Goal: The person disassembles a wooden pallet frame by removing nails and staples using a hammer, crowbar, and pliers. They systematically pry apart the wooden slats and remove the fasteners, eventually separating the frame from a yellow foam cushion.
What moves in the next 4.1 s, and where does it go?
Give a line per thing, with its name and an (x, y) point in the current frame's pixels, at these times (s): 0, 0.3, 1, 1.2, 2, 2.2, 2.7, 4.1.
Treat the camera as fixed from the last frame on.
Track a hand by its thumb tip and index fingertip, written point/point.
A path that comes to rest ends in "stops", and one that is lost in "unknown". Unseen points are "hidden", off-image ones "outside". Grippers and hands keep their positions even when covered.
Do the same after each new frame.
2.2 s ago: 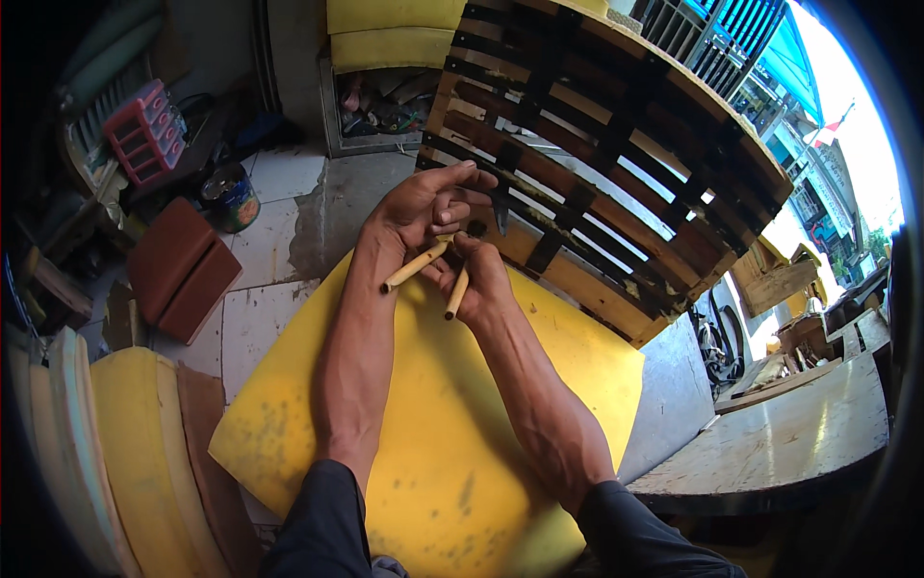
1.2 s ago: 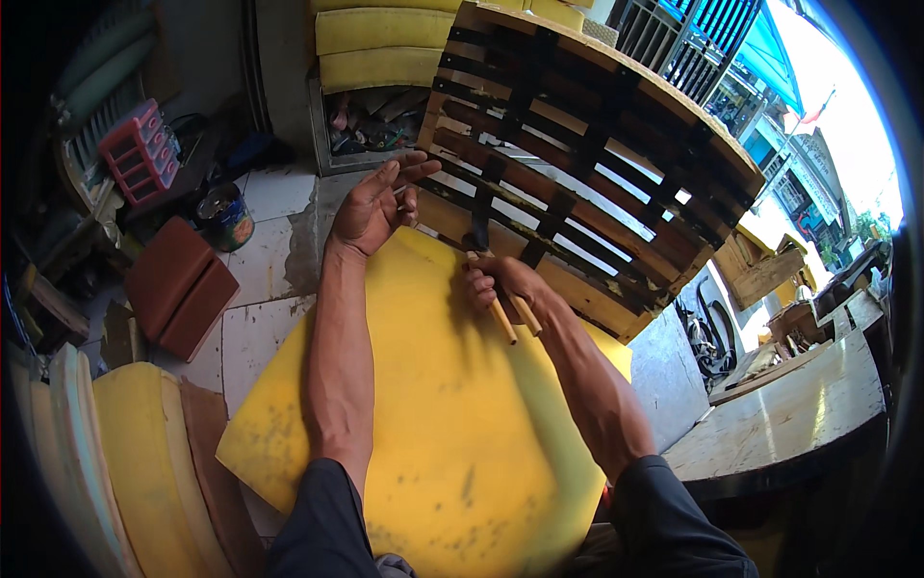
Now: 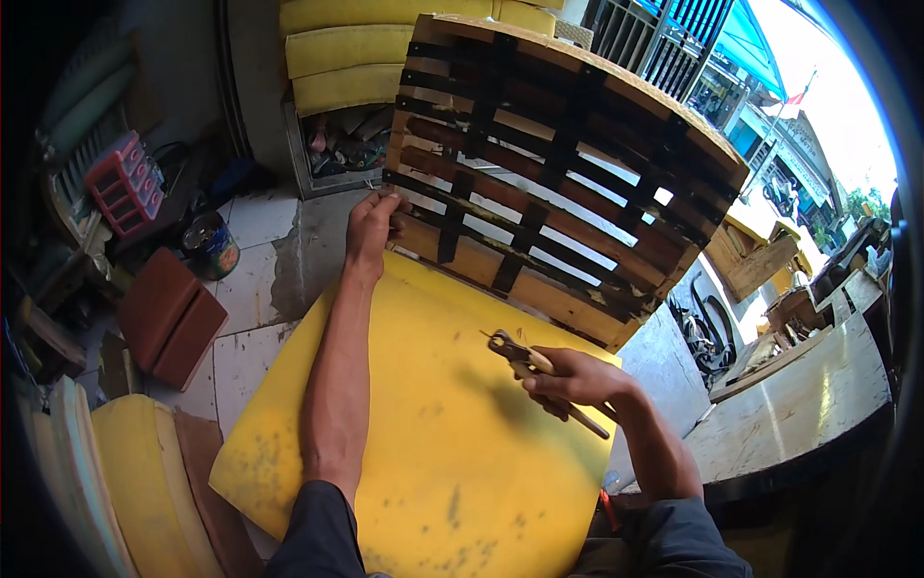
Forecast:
yellow-handled pliers: (541, 376) (645, 467) (599, 478) (588, 483) (585, 481) (578, 479) stops
wooden slat with black strap: (531, 207) (531, 207) (531, 207) (531, 207) (533, 214) (530, 210) (537, 218) (496, 285)
left hand: (394, 197)/(403, 202) (514, 261)/(512, 245) (490, 304)/(493, 288) (506, 304)/(510, 285) (596, 295)/(619, 247) (591, 289)/(608, 241) (626, 295)/(611, 255) (599, 386)/(592, 365)
right hand: (527, 384)/(529, 382) (638, 459)/(634, 445) (584, 466)/(584, 471) (572, 469)/(572, 473) (568, 465)/(565, 470) (561, 465)/(560, 466) (557, 465)/(557, 467) (564, 470)/(569, 464)

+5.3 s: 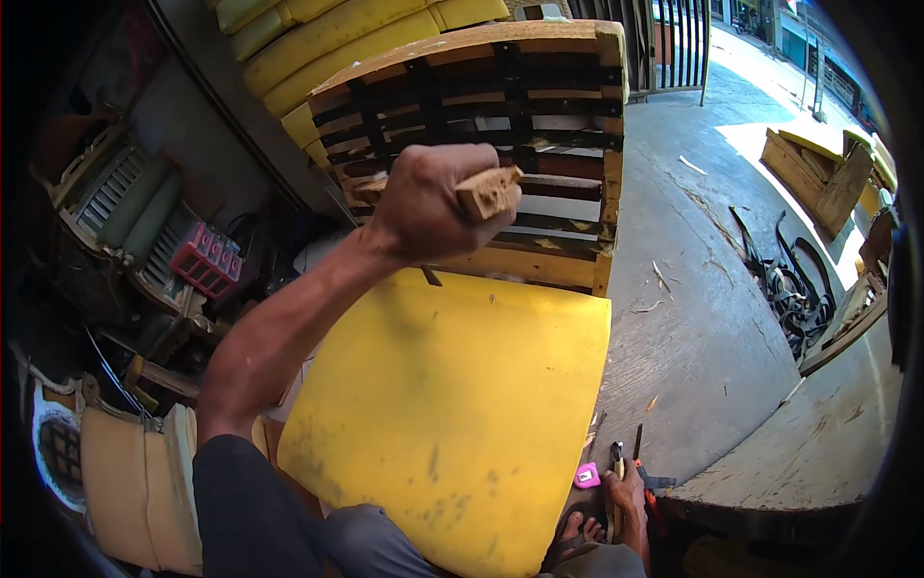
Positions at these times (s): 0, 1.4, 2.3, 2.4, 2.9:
yellow-handled pliers: (618, 477) (630, 501) stops
wooden chair frame with yellow foam cushion: (469, 303) (470, 294) (508, 263) (512, 269) (534, 269)
wooden slat with black strap: (426, 191) (469, 217) stops
left hand: (515, 192)/(483, 196) (301, 391)/(292, 382) (354, 402)/(378, 407) (377, 431)/(400, 433) (370, 81)/(350, 53)
right hand: (612, 473)/(625, 459) (602, 458)/(612, 432) (655, 343)/(661, 324) (669, 378)/(682, 352) (644, 448)/(667, 421)

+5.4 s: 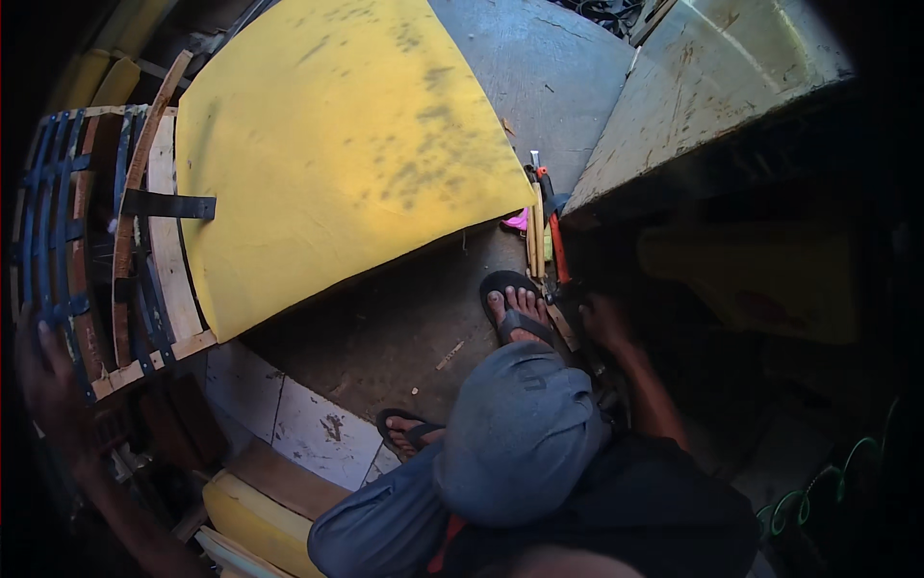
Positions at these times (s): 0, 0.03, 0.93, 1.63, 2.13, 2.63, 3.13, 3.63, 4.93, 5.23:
wooden slat with black strap: (131, 195) (131, 195) (129, 202) (112, 216) (120, 199) (123, 203) (117, 220) (108, 243) (88, 284) (88, 284)
wooden-handled hammer: hidden hidden (551, 232) (555, 218) (620, 270) hidden hidden hidden hidden hidden
knife with yellow-green handle: hidden hidden hidden (544, 238) (544, 238) (544, 238) (541, 254) (242, 345) (144, 384) (143, 278)
right hand: (579, 304)/(581, 293) (575, 307)/(578, 296) (556, 268)/(559, 249) (560, 238)/(563, 232) (650, 302)/(652, 286) (542, 257)/(555, 226) (565, 295)/(559, 297) (303, 358)/(281, 319) (168, 373)/(170, 347) (148, 271)/(156, 240)

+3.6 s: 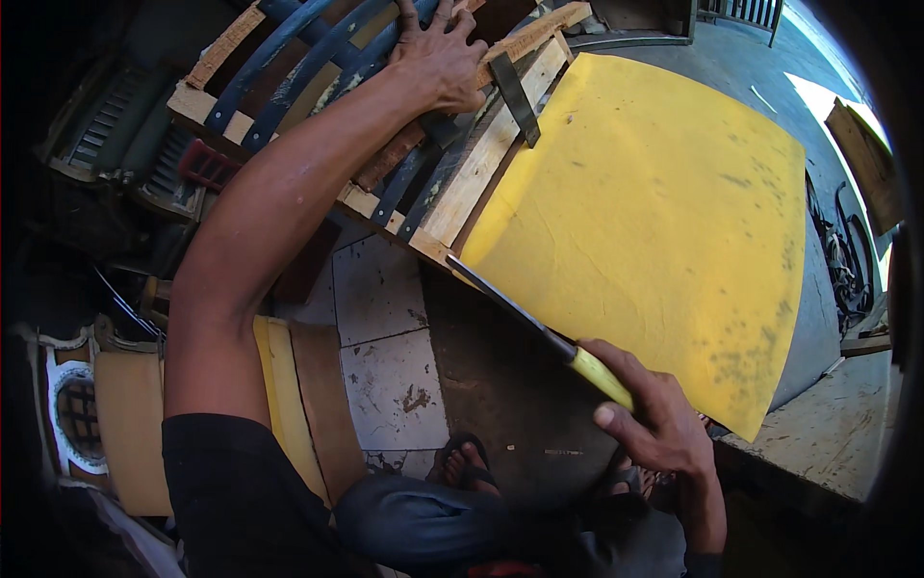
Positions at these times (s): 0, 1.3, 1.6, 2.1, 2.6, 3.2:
wooden slat with black strap: (474, 79) (435, 82) stops
knife with yellow-green handle: (556, 344) (400, 242) (479, 151) (418, 227) (454, 180) (383, 275)
left hand: (482, 89)/(476, 43) outside/(235, 2) (262, 3)/(264, 26) (240, 12)/(246, 33) (238, 15)/(243, 39) (251, 11)/(251, 31)
right hand: (594, 411)/(592, 356) (451, 273)/(478, 256) (503, 158)/(518, 140) (456, 276)/(484, 229) (481, 195)/(518, 183) (414, 350)/(420, 277)

